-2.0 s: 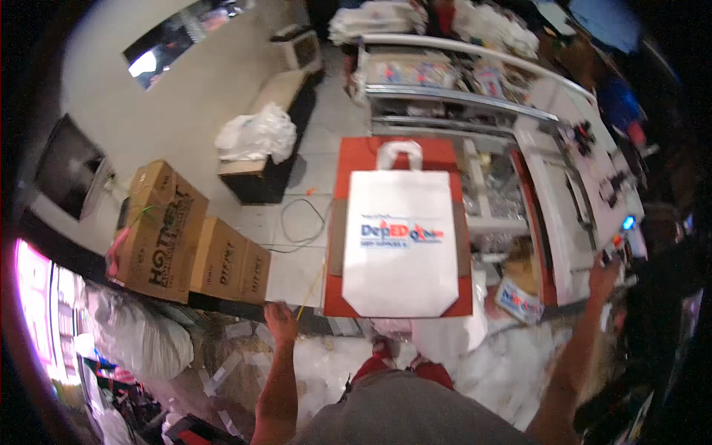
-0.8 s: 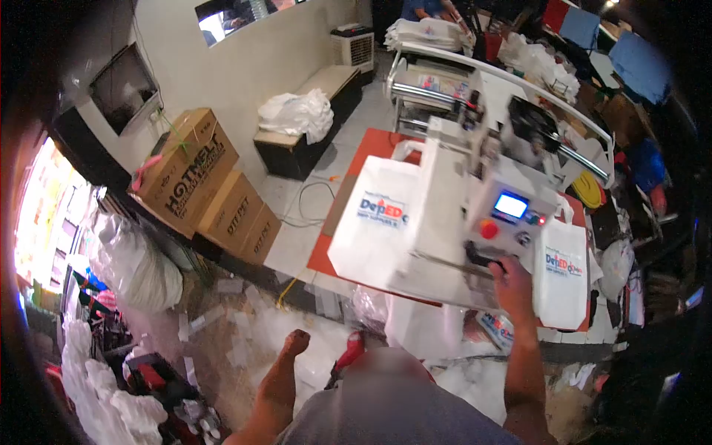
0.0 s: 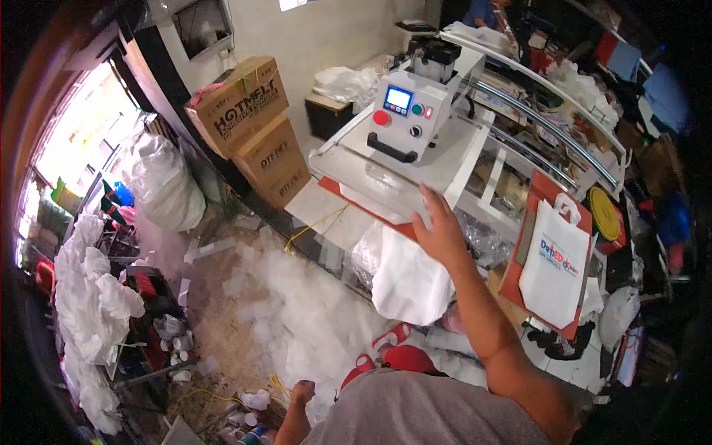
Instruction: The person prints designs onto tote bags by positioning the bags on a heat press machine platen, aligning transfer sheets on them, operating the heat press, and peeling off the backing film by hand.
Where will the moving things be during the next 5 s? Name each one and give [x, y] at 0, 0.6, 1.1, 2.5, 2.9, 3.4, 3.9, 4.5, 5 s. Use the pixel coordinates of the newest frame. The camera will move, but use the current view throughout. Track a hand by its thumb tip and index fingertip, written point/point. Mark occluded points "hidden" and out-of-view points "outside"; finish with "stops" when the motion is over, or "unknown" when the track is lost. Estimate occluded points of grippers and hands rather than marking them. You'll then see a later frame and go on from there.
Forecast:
white tote bag: [412, 276] [412, 276] [412, 276] [412, 276] [417, 277] [422, 275] [487, 265] [566, 283] [608, 271]
left hand: [313, 387]/[312, 388] [372, 345]/[368, 344] [564, 289]/[567, 282] [411, 367]/[405, 369] [345, 406]/[339, 405] [365, 354]/[361, 355] [407, 306]/[397, 298] [582, 250]/[583, 237] [607, 219]/[606, 203]
right hand: [416, 212]/[424, 183] [553, 325]/[553, 324] [579, 293]/[589, 286] [447, 307]/[452, 306] [446, 264]/[454, 269] [456, 264]/[458, 267] [510, 256]/[518, 247] [553, 304]/[537, 299] [637, 256]/[633, 251]

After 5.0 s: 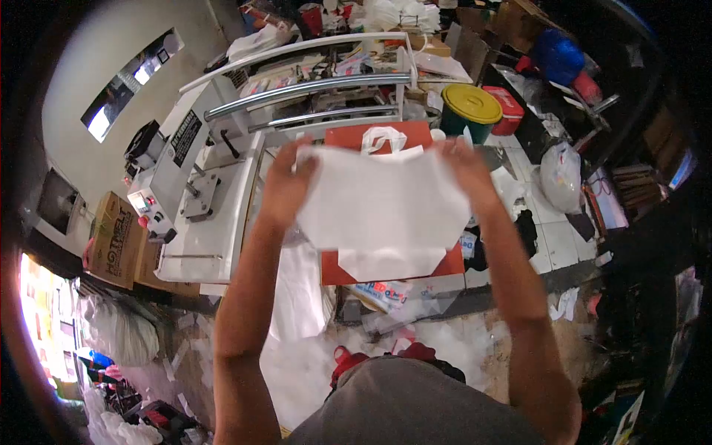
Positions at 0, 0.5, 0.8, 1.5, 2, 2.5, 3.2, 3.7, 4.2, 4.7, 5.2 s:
left hand: [311, 156]/[306, 137] [343, 218]/[342, 202] [348, 229]/[343, 212] [379, 204]/[375, 185] [370, 198]/[363, 178] [345, 249]/[336, 239] [339, 248]/[334, 245] [301, 281]/[303, 277] [339, 247]/[334, 243] [317, 262]/[316, 259] [303, 395]/[301, 395]
right hand: [439, 141]/[436, 139] [430, 202]/[428, 195] [434, 215]/[432, 208] [398, 224]/[404, 200] unknown

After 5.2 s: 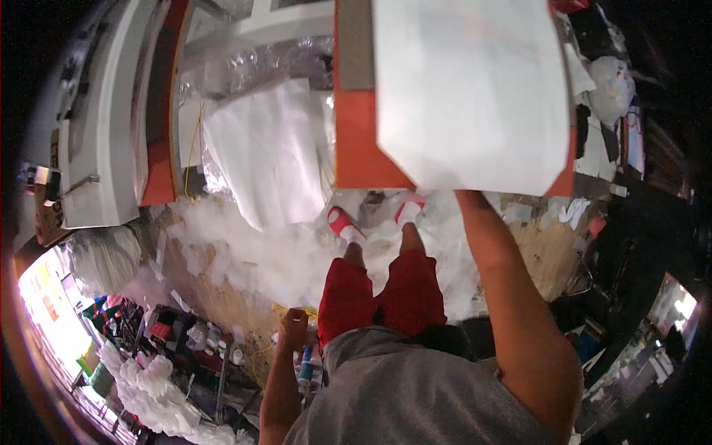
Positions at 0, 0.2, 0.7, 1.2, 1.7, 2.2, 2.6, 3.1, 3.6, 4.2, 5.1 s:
white heat press head: [89, 111] [89, 111] [89, 111] [89, 111] [89, 111] [89, 111] [89, 111] [89, 111] [89, 111] [89, 111] [82, 83]
DepED logo transfer film: hidden hidden [434, 177] [485, 213] [582, 271] [521, 101] [496, 33] [496, 32] [501, 32] [502, 29] [501, 35]
left hand: [304, 312]/[300, 310] [292, 324]/[288, 322] [337, 268]/[335, 261] [456, 262]/[463, 227] [520, 272]/[534, 182] [401, 70]/[391, 41] outside [447, 80]/[438, 31] [450, 78]/[437, 30] [451, 78]/[438, 30] [54, 180]/[44, 183]
right hand: [439, 152]/[446, 140] [440, 148]/[448, 136] [455, 149]/[461, 141] [517, 233]/[519, 224] [626, 221]/[629, 217] [597, 89]/[594, 79] [560, 88]/[573, 61] [542, 96]/[555, 69] [545, 96]/[561, 70] [545, 95]/[561, 69] [577, 223]/[581, 219]

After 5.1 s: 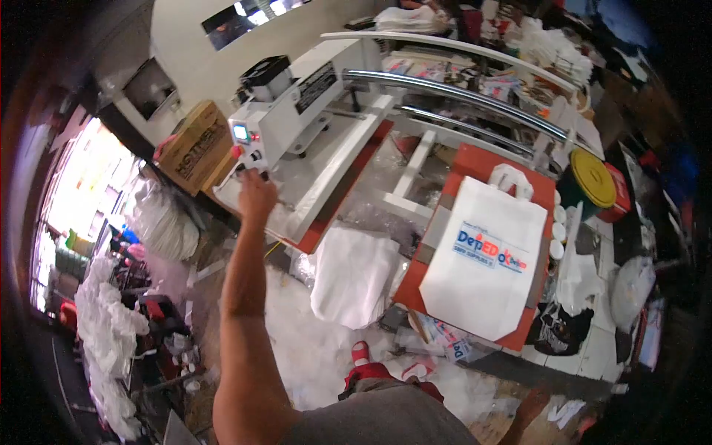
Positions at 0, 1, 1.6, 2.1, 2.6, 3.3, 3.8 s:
white heat press head: [291, 139] [387, 168] [502, 215] [530, 230] stops
DepED logo transfer film: hidden [295, 176] [295, 176] [295, 176] [292, 172] [298, 172] [262, 262]
left hand: [271, 180]/[261, 171] [327, 297]/[327, 294] [254, 353]/[254, 354] [266, 281]/[267, 279] [299, 190]/[301, 179] [266, 151]/[267, 150] [260, 282]/[259, 284]
right hand: [536, 385]/[542, 385] [342, 251]/[346, 229] [437, 261]/[451, 265] [452, 286]/[460, 276] [291, 214]/[297, 203] [296, 218]/[301, 207] [345, 271]/[351, 268]

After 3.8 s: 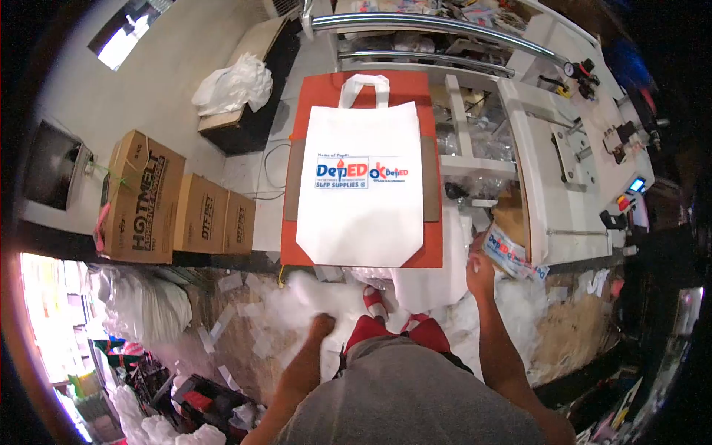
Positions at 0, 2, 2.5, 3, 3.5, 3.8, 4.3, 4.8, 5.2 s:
white tote bag: [436, 278] [436, 278] [436, 278] [436, 278] [436, 278] [436, 278] [436, 278] [436, 258] [447, 265]
left hand: [332, 318]/[330, 320] [259, 265]/[254, 265] [306, 268]/[299, 271] [313, 217]/[302, 213] [306, 220]/[298, 204] [305, 220]/[297, 203] [266, 298]/[263, 295] [316, 381]/[311, 380] [383, 325]/[372, 315]
right hand: [469, 259]/[472, 253] [458, 342]/[460, 342] [468, 262]/[470, 257] [413, 216]/[424, 213] [411, 217]/[427, 204] [408, 222]/[429, 202] [475, 267]/[481, 271] [458, 271]/[467, 271] [475, 276]/[480, 265]

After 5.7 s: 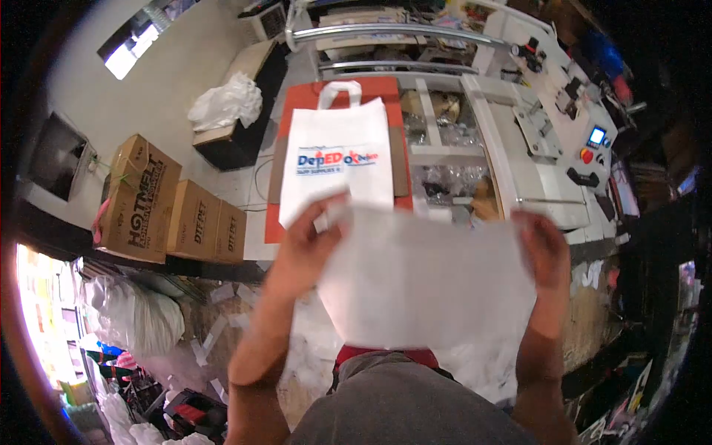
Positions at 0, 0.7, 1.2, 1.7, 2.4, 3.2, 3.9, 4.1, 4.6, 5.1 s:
white tote bag: [423, 278] [337, 168] stops
DepED logo transfer film: [493, 240] [493, 240] [493, 240] [493, 240] [493, 240] [493, 240] [481, 232] [481, 232] [437, 259] [328, 154]
left hand: [341, 223]/[339, 193] [289, 187]/[287, 169] [294, 170]/[293, 155] [318, 124]/[311, 108] [288, 192]/[283, 172] [305, 328]/[302, 326] [397, 319]/[393, 316] [406, 307]/[403, 303] [402, 248]/[402, 244] [297, 154]/[296, 155]
right hand: [523, 225]/[518, 207] [384, 184]/[383, 172] [353, 164]/[356, 145] [337, 176]/[340, 153] [356, 183]/[363, 159] [483, 250]/[487, 247] [488, 232]/[493, 229] [489, 229]/[492, 228] [450, 243]/[445, 236] [368, 173]/[370, 154]

